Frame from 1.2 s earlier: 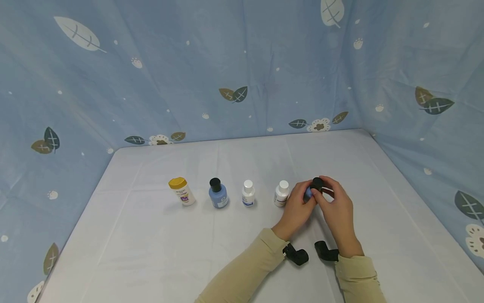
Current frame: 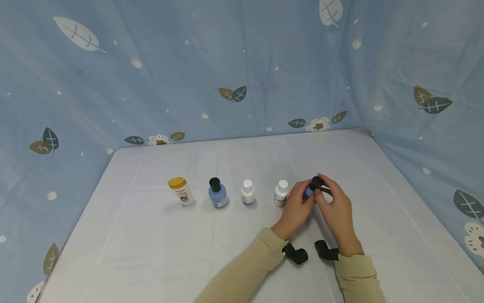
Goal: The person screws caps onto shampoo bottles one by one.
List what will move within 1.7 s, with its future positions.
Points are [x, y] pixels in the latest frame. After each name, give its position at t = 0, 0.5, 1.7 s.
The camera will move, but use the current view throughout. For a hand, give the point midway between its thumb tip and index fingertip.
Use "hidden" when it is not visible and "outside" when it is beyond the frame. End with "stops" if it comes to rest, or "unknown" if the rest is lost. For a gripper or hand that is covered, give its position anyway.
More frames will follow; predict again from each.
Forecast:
left hand: [315, 188] [316, 188] [331, 184]
right hand: [318, 183] [316, 184] [355, 168]

